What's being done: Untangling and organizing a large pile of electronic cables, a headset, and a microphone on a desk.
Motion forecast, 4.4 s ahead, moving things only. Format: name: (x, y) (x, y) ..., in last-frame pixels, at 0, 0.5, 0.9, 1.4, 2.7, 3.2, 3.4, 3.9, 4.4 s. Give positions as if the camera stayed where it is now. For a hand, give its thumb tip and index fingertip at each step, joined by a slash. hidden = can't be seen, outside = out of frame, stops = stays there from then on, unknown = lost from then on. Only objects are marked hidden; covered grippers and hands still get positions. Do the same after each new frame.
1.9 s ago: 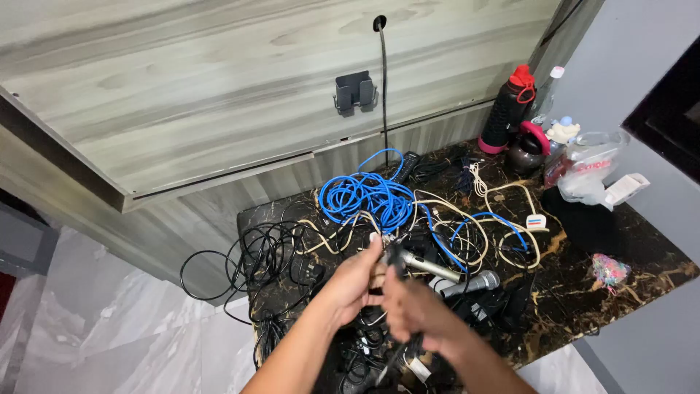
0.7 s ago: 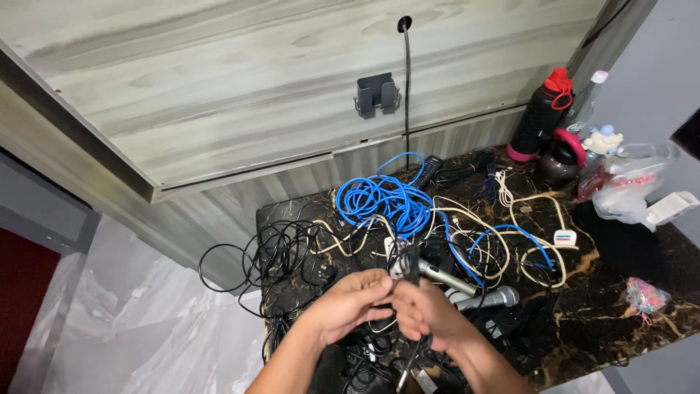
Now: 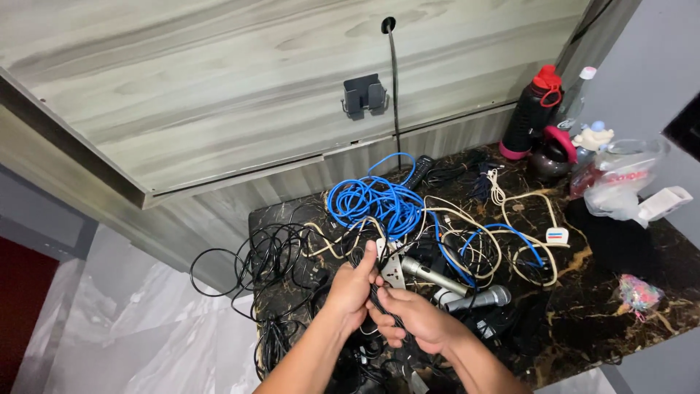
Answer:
black cable bundle: (381, 300) (392, 297) (415, 296) (416, 283) outside (503, 381) (540, 352) (589, 327) (627, 342)
left hand: (370, 242)/(370, 275) (376, 239)/(385, 259) (395, 231)/(397, 263) (404, 244)/(419, 247) (434, 309)/(421, 351) (519, 288)/(511, 327) (554, 267)/(545, 307) (593, 254)/(585, 260) (613, 278)/(613, 282)
right hand: (380, 288)/(373, 308) (381, 304)/(384, 311) (414, 273)/(415, 308) (410, 287)/(423, 313) (416, 388)/outside (491, 348)/(488, 369) (526, 329)/(524, 346) (588, 306)/(582, 324) (638, 319)/(622, 327)

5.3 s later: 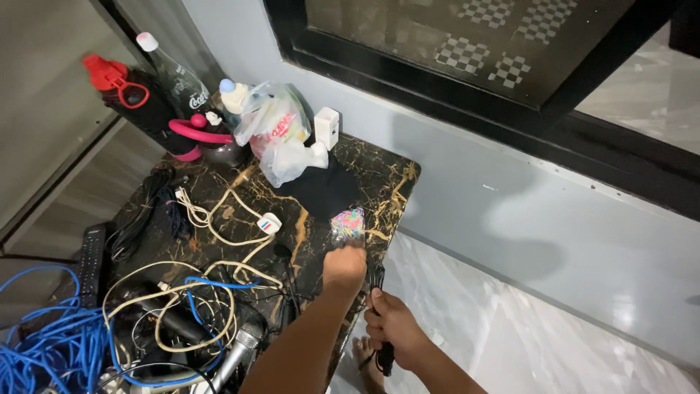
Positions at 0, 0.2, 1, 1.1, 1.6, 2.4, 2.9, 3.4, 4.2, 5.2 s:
black cable bundle: (381, 317) (382, 318) (381, 320) (379, 320) (377, 325) (328, 349) outside outside outside outside
small pink rubber band: hidden hidden hidden hidden hidden (297, 289) outside outside outside outside
left hand: (357, 259)/(356, 265) (346, 266)/(345, 272) (349, 253)/(347, 257) (340, 258)/(342, 258) (340, 264)/(340, 261) (289, 295)/(292, 295) outside outside outside outside
right hand: (375, 288)/(372, 310) (378, 287)/(375, 309) (376, 290)/(371, 312) (375, 289)/(370, 312) (370, 295)/(367, 318) (316, 319)/(311, 338) (236, 384)/outside outside outside outside

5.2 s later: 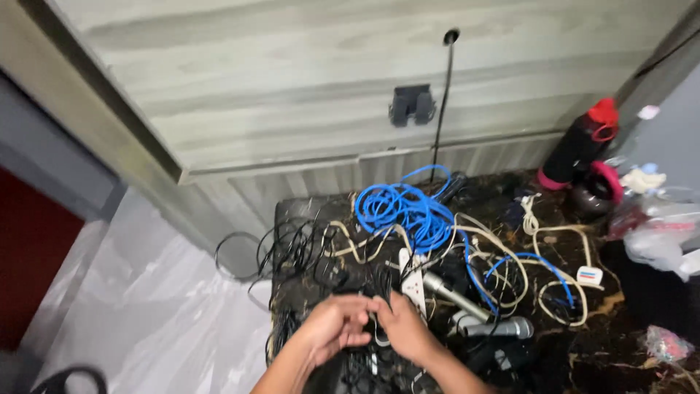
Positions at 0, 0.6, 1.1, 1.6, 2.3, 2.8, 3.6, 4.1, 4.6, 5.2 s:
black cable bundle: (384, 308) (389, 311) (369, 315) (367, 313) (365, 321) (365, 313) (380, 312) (388, 314) (395, 315) (390, 318)
small pink rubber band: (371, 310) (372, 305) hidden hidden hidden (359, 319) (364, 310) (379, 307) (386, 311) (380, 312)
left hand: (362, 306)/(373, 306) (366, 303)/(363, 290) (356, 298)/(360, 285) (357, 304)/(364, 293) (358, 321)/(359, 311) (361, 318)/(345, 280) (360, 318)/(353, 318) (369, 316)/(377, 321) (377, 328)/(382, 324) (378, 328)/(375, 331)
right hand: (380, 302)/(385, 312) (381, 301)/(392, 321) (370, 300)/(376, 333) (363, 312)/(379, 341) (357, 332)/(361, 336) (356, 322)/(358, 325) (373, 303)/(371, 306) (388, 293)/(387, 307) (397, 295)/(387, 295) (386, 298)/(387, 315)

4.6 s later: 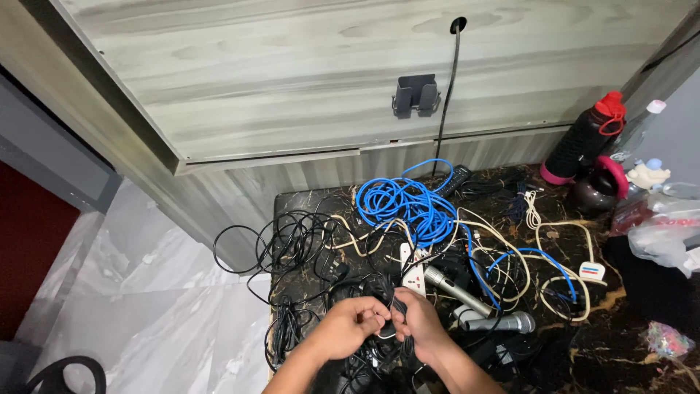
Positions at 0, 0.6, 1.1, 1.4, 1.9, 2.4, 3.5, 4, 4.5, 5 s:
black cable bundle: (398, 312) (393, 315) (397, 313) (396, 314) (397, 314) (400, 315) (364, 309) (370, 318) (376, 327) (383, 314)
small pink rubber band: (389, 308) (383, 309) (389, 310) (386, 307) (392, 314) hidden hidden (373, 314) (379, 323) (381, 321)
left hand: (380, 325)/(385, 321) (381, 326)/(378, 328) (382, 324)/(381, 321) (378, 333)/(385, 324) (387, 332)/(385, 331) (380, 323)/(378, 331) (355, 281)/(359, 290) (366, 309)/(371, 311) (371, 322)/(374, 320) (383, 321)/(380, 307)
right hand: (401, 292)/(390, 292) (389, 295)/(390, 312) (398, 298)/(394, 308) (398, 298)/(390, 296) (397, 291)/(391, 306) (389, 288)/(388, 299) (371, 304)/(387, 326) (379, 322)/(380, 329) (386, 331)/(382, 333) (390, 304)/(391, 314)

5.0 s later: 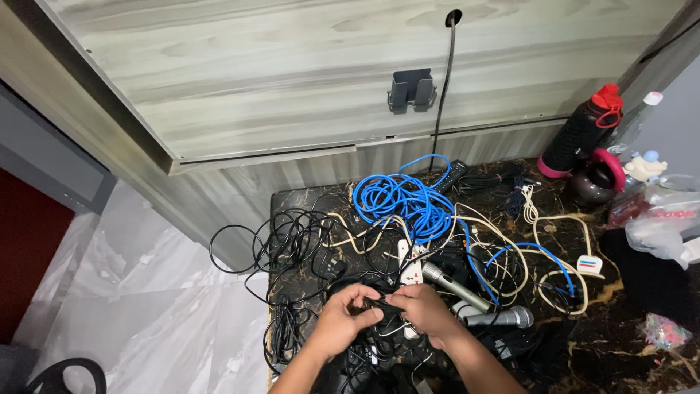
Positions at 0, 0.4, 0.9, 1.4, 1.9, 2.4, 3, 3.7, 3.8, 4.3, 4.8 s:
black cable bundle: (382, 309) (379, 313) (382, 311) (386, 291) (391, 289) (384, 293) (388, 307) (397, 299) (396, 298) (399, 304) (384, 288)
small pink rubber band: (380, 315) (382, 313) (381, 315) hidden hidden hidden hidden (385, 285) (383, 286) (394, 298) (389, 302)
left hand: (381, 316)/(378, 302) (378, 307)/(377, 303) (379, 305)/(378, 299) (377, 301)/(379, 285) (379, 306)/(378, 286) (377, 299)/(369, 278) (369, 296)/(365, 291) (379, 300)/(376, 285) (375, 294)/(376, 282) (384, 298)/(384, 276) (382, 297)/(378, 276)
right hand: (389, 298)/(389, 308) (388, 314)/(384, 327) (386, 320)/(392, 307) (391, 294)/(395, 303) (399, 290)/(399, 308) (389, 291)/(389, 308) (385, 304)/(378, 315) (389, 305)/(386, 303) (389, 303)/(384, 300) (396, 305)/(394, 313) (381, 298)/(377, 270)

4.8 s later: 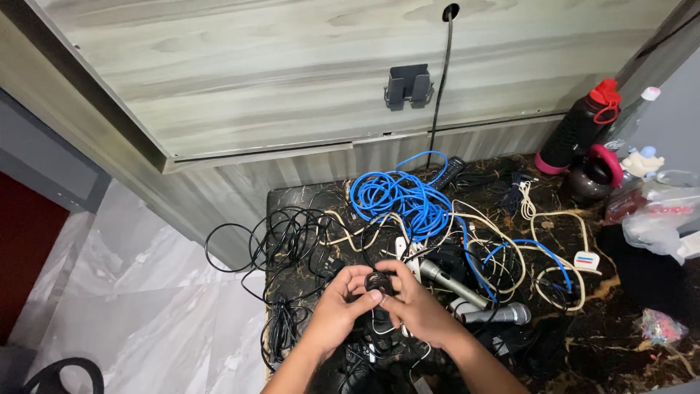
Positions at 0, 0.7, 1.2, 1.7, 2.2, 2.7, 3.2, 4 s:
black cable bundle: (381, 287) (378, 302) (379, 313) (376, 308) (378, 306) (390, 310) (394, 316) (389, 322)
small pink rubber band: (385, 301) (377, 307) (379, 320) (374, 303) (374, 304) (379, 288) (381, 295) (384, 308)
left hand: (378, 295)/(375, 274) (373, 299)/(376, 288) (373, 303)/(382, 293) (358, 285)/(363, 278) (366, 286)/(367, 283) (368, 290)/(368, 278) (378, 290)/(382, 291) (384, 270)/(391, 280)
right hand: (377, 296)/(374, 269) (371, 320)/(373, 296) (385, 299)/(377, 301) (384, 299)/(390, 303) (382, 292)/(380, 306) (385, 291)/(377, 304) (390, 285)/(384, 297) (390, 309)/(383, 327)

